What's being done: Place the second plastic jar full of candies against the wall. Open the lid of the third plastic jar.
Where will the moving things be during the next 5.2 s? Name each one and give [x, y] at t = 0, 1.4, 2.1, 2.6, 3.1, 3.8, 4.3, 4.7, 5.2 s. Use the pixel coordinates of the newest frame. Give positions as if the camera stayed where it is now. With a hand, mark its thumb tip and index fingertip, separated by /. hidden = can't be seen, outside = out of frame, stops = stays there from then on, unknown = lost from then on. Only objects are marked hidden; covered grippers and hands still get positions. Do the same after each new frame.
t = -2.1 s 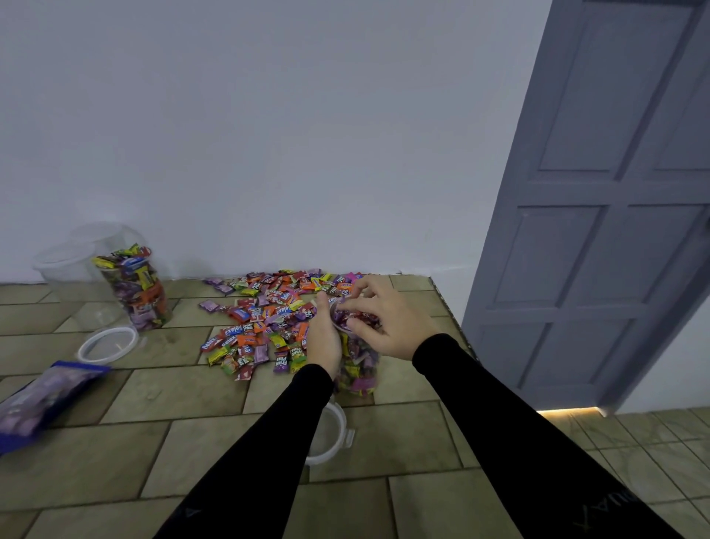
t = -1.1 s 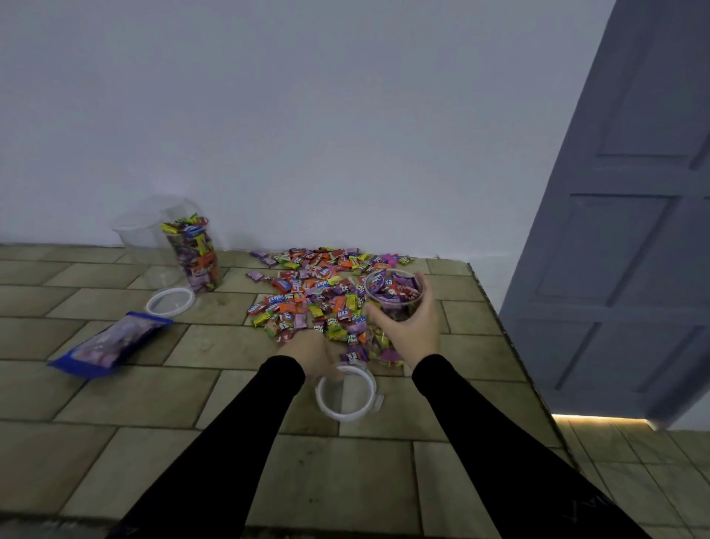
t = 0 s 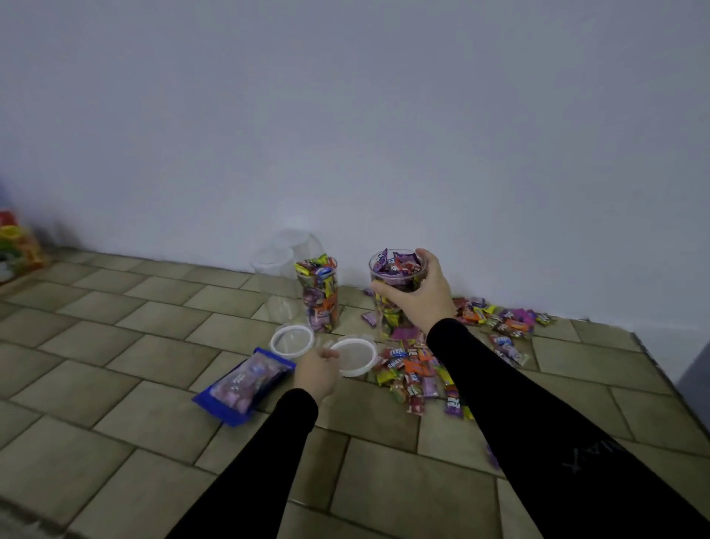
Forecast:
clear plastic jar full of candies: [398, 295] [340, 266] stops
round white-rimmed jar lid: [353, 357] [350, 338] stops
clear plastic jar: [278, 286] [278, 286] [278, 286] [269, 282] [246, 267] [326, 290] [498, 384] [570, 416] [572, 414]
round white-rimmed jar lid: [272, 259] [272, 259] [272, 259] [267, 260] [244, 245] [330, 260] [498, 329] [579, 377] [585, 375]
left hand: [330, 370]/[341, 361] [337, 324]/[339, 318] [282, 297]/[265, 300] [288, 289]/[261, 280] [266, 273]/[238, 265] [354, 297]/[309, 274] [532, 388]/[498, 359] [626, 448]/[568, 396] [624, 451]/[566, 387]
right hand: [374, 282]/[414, 250] [325, 263]/[360, 242] [290, 242]/[292, 226] [260, 259]/[281, 254] [235, 253]/[255, 228] [324, 275]/[348, 256] [483, 328]/[516, 311] [572, 387]/[596, 353] [576, 387]/[607, 367]

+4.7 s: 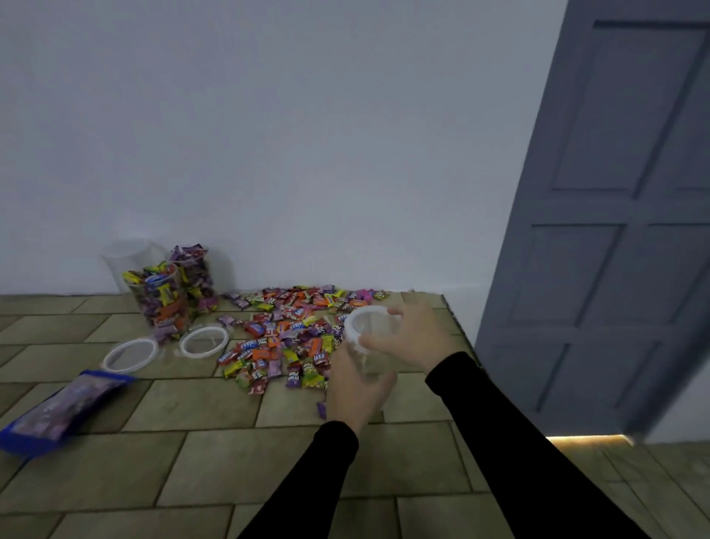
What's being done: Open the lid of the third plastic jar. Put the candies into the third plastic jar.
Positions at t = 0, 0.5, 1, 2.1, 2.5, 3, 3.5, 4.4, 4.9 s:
round white-rimmed jar lid: [372, 327] [375, 324] [375, 323] [376, 320] [379, 320] [375, 320] [375, 314] [262, 421] [296, 421]
left hand: [400, 371]/[371, 344] [398, 373]/[370, 337] [370, 318]/[346, 355] [360, 316]/[346, 332] [377, 312]/[355, 324] [366, 303]/[362, 319] [368, 293]/[343, 311] [297, 409]/[292, 405] [310, 388]/[299, 385]
right hand: [358, 333]/[384, 306] [360, 333]/[390, 314] [389, 307]/[389, 321] [392, 307]/[392, 307] [365, 358]/[379, 317] [362, 365]/[364, 319] [357, 364]/[363, 319] [352, 360]/[378, 320] [353, 333]/[407, 286]

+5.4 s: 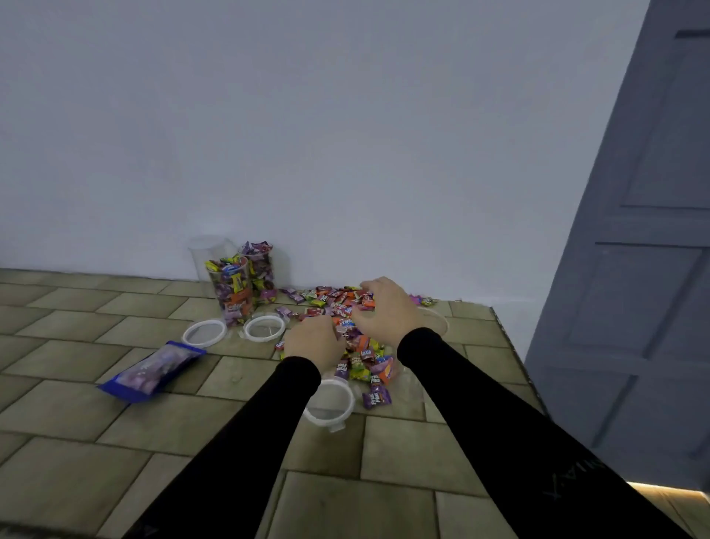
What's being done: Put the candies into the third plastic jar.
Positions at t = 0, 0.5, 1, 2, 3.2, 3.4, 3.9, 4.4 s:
left hand: [338, 330]/[328, 334] [290, 331]/[283, 329] [299, 310]/[286, 309] [301, 316]/[300, 310] [321, 311]/[314, 317] [322, 314]/[316, 313] [313, 317]/[315, 312] [320, 307]/[318, 301]
right hand: [352, 304]/[362, 281] [313, 317]/[318, 316] [308, 301]/[310, 298] [305, 303]/[305, 305] [324, 301]/[334, 310] [326, 303]/[333, 306] [329, 284]/[337, 296] [331, 270]/[335, 287]

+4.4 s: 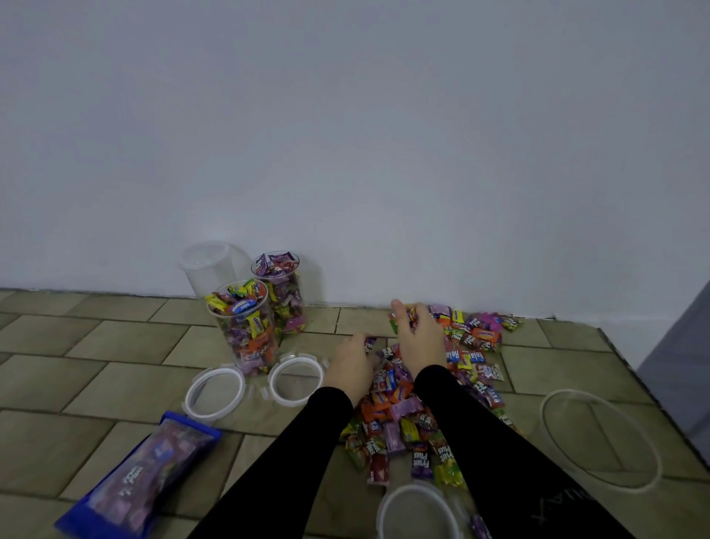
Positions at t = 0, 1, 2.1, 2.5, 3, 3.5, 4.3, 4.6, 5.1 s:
clear plastic jar: [582, 461] [582, 461] [582, 461] [582, 461] [582, 461] [577, 475] [580, 478] stops
handful of wrapped candies: [369, 348] [394, 301] [569, 373] [550, 385] [594, 536] [594, 536] hidden hidden hidden
handful of wrapped candies: [408, 318] [455, 279] [690, 388] [693, 391] [686, 391] [659, 396] [650, 410] [655, 398] hidden
left hand: [378, 349]/[373, 336] [400, 297]/[409, 289] [589, 375]/[609, 359] [602, 399]/[604, 398] [540, 380]/[563, 375] [511, 381]/[588, 413] [515, 379]/[583, 410] [511, 376]/[576, 410] [519, 376]/[571, 400]
right hand: [397, 300]/[400, 321] [477, 231]/[456, 274] outside outside outside/[707, 360] [657, 347]/[663, 349] [623, 367]/[658, 397] [621, 359]/[611, 367] [632, 360]/[570, 362]

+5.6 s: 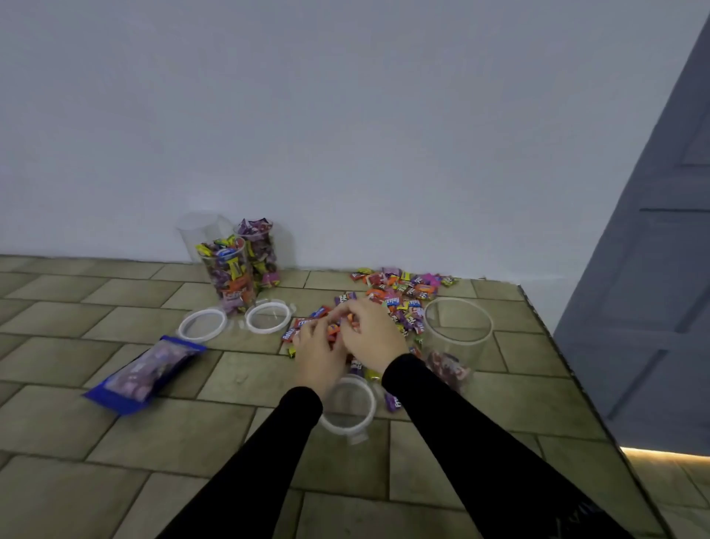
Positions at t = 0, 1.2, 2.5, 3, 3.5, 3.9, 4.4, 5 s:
handful of wrapped candies: hidden [322, 340] [376, 268] [421, 270] [427, 276] hidden hidden hidden
handful of wrapped candies: hidden [365, 329] [457, 241] [479, 260] [484, 262] [485, 262] [481, 268] [480, 272]
left hand: [343, 333]/[338, 324] [334, 340]/[331, 335] [391, 253]/[394, 256] [438, 252]/[440, 256] [445, 264]/[447, 264] [439, 271]/[454, 269] [411, 281]/[459, 309] [408, 296]/[455, 323]
right hand: [345, 319]/[334, 319] [353, 315]/[363, 326] [467, 222]/[446, 243] [499, 241]/[470, 255] [503, 244]/[474, 258] [506, 243]/[477, 262] [492, 252]/[482, 265] [459, 276]/[466, 266]

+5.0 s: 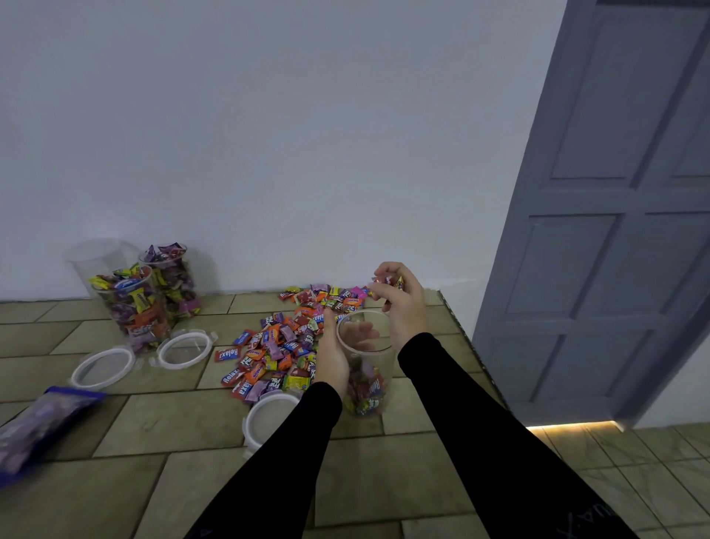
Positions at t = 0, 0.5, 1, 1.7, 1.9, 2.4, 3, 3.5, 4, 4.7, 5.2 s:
handful of wrapped candies: hidden hidden hidden hidden hidden hidden [232, 354] [233, 353] [222, 328] [242, 291] [300, 280]
handful of wrapped candies: hidden hidden hidden hidden hidden hidden [294, 346] [286, 329] [284, 306] [285, 254] [372, 248]
left hand: [330, 312]/[376, 333] [335, 325]/[369, 337] [331, 322]/[368, 331] [270, 357]/[268, 347] [262, 361]/[253, 340] [267, 353]/[255, 337] [245, 344]/[241, 351] [246, 342]/[239, 354] [233, 313]/[234, 327] [253, 272]/[257, 286] [310, 257]/[317, 271]
right hand: [369, 288]/[375, 278] [368, 285]/[369, 272] [364, 288]/[358, 271] [280, 343]/[273, 341] [291, 347]/[288, 335] [279, 346]/[290, 328] [280, 336]/[297, 345] [275, 324]/[286, 344] [274, 294]/[283, 297] [287, 235]/[278, 253] [378, 228]/[367, 247]

